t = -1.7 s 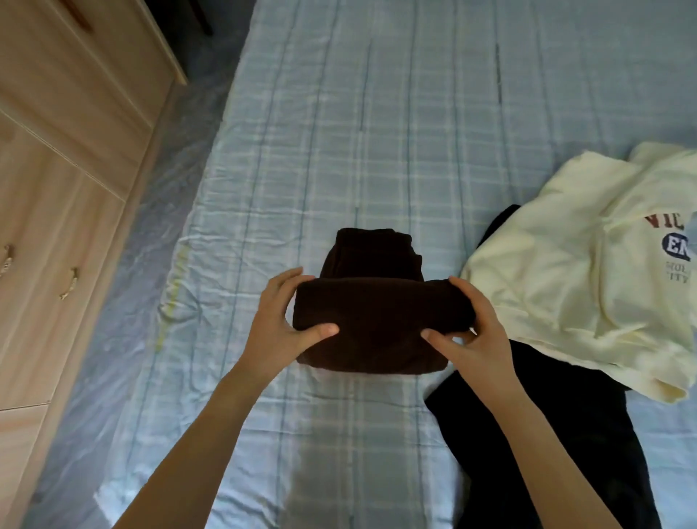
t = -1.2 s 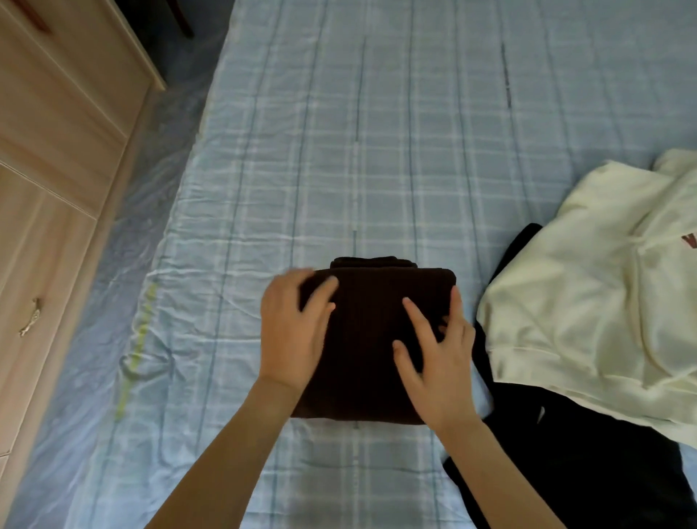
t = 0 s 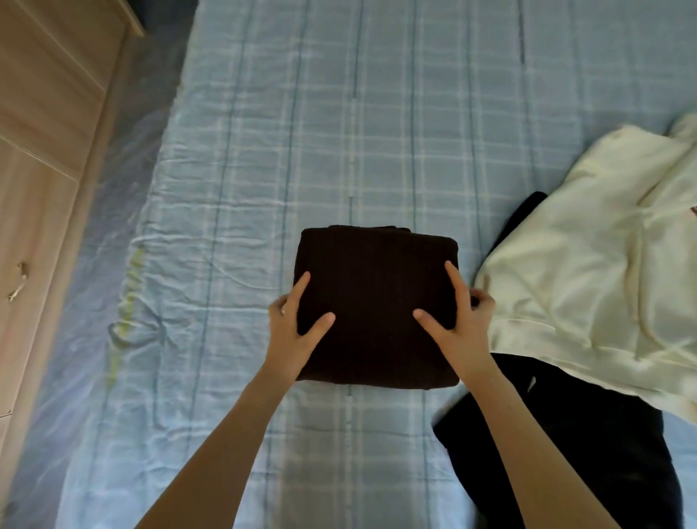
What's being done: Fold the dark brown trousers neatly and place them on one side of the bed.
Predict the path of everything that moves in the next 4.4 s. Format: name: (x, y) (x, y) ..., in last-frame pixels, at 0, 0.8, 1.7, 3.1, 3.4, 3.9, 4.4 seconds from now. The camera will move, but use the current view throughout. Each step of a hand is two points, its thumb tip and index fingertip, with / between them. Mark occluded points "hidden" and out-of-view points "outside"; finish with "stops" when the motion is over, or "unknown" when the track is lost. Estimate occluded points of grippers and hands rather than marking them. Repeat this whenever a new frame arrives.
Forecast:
dark brown trousers: (377, 308) (368, 384) hidden hidden outside (86, 49) (198, 145)
left hand: (336, 315)/(314, 273) (325, 380)/(302, 331) unknown
right hand: (415, 310)/(447, 264) (415, 390)/(448, 337) unknown

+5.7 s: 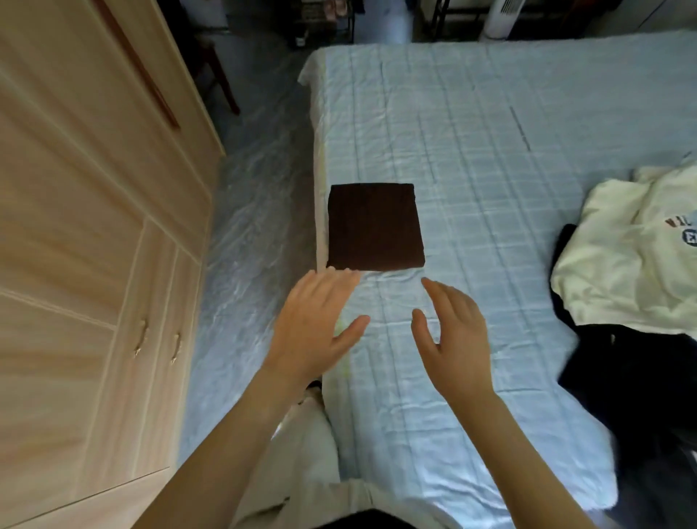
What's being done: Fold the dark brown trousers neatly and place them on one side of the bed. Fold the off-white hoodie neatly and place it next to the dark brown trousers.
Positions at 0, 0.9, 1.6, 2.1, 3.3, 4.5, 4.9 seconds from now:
off-white printed hoodie: (637, 253) (637, 253) (637, 253) (637, 253) (637, 253) (625, 269) (674, 267)
left hand: (364, 314)/(355, 279) outside outside outside outside (593, 265)/(578, 245) (669, 264)/(666, 237)
right hand: (419, 312)/(425, 286) outside outside outside outside (680, 287)/(684, 275) outside

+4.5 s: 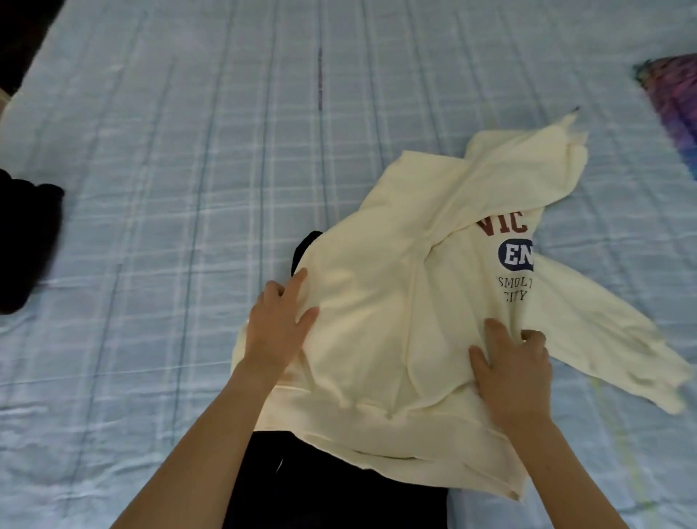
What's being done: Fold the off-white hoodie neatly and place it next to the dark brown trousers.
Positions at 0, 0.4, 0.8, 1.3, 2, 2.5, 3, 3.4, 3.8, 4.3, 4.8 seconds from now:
off-white printed hoodie: (419, 305) (434, 319) (470, 434) outside outside outside (88, 516) (126, 489) (152, 463) (152, 463) (137, 461)
left hand: (317, 307)/(301, 270) (322, 337)/(323, 274) (291, 487)/(292, 390) outside unknown
right hand: (473, 349)/(491, 325) (550, 363)/(561, 285) outside outside unknown

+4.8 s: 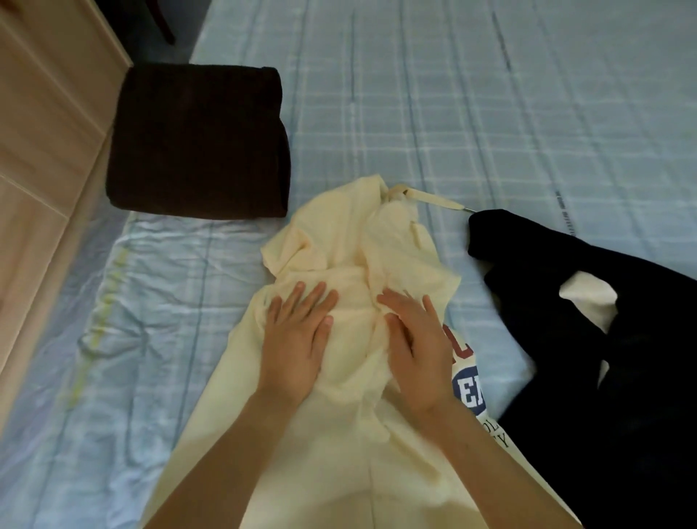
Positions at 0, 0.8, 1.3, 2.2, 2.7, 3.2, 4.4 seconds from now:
off-white printed hoodie: (354, 382) (357, 416) (350, 433) (383, 287) (411, 311) (409, 324) (384, 309)
left hand: (328, 313)/(335, 291) (375, 333)/(377, 295) (332, 401)/(332, 371) (371, 145)/(365, 55) (404, 221)/(397, 189) (361, 225)/(368, 226) (103, 291)/(92, 257)
right hand: (396, 316)/(380, 297) (450, 330)/(449, 277) (393, 396)/(370, 372) (463, 161)/(472, 65) (467, 204)/(465, 184) (501, 235)/(493, 209) (194, 334)/(173, 275)

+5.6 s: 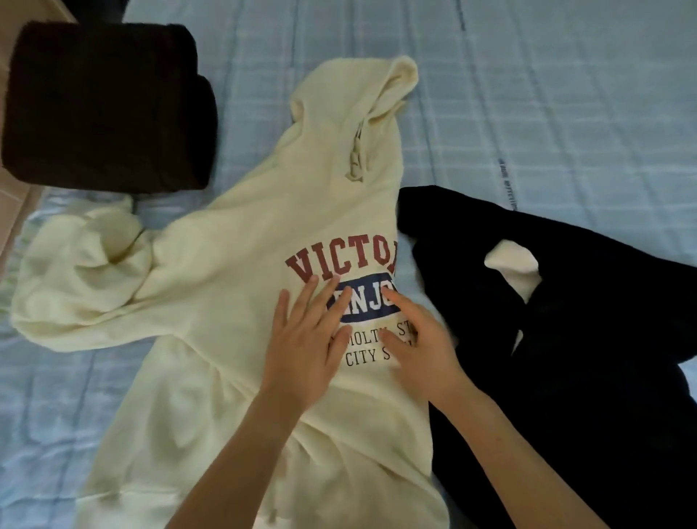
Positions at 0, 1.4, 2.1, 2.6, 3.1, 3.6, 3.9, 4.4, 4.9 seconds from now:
off-white printed hoodie: (289, 305) (282, 309) (276, 307) (283, 316) (303, 299) (314, 296) (355, 269) (366, 270) (372, 268)
left hand: (347, 322)/(347, 286) (295, 320)/(297, 278) (218, 322)/(221, 283) (279, 327)/(283, 286) (371, 319)/(373, 269) (590, 294)/(594, 242) (597, 237)/(607, 223) (620, 287)/(625, 280) (617, 278)/(614, 264)
right hand: (385, 334)/(382, 294) (350, 340)/(366, 284) (317, 327)/(320, 290) (372, 322)/(378, 281) (601, 278)/(613, 211) (672, 300)/outside outside outside outside

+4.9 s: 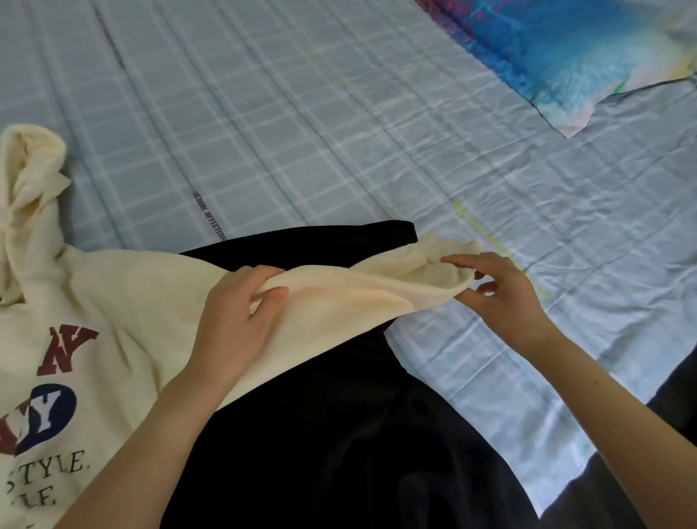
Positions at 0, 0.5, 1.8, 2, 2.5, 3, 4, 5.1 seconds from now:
off-white printed hoodie: (109, 371) (114, 371) (152, 349) (107, 411) (107, 411) (107, 411) (106, 450) (60, 491)
left hand: (283, 288)/(282, 272) (388, 298)/(382, 299) (393, 249)/(386, 215) (308, 299)/(293, 266) (258, 350)/(252, 307) outside outside outside
right hand: (445, 290)/(442, 262) (462, 309)/(446, 273) (501, 270)/(498, 281) (406, 255)/(429, 217) (322, 298)/(322, 267) (122, 504)/(126, 451) outside outside

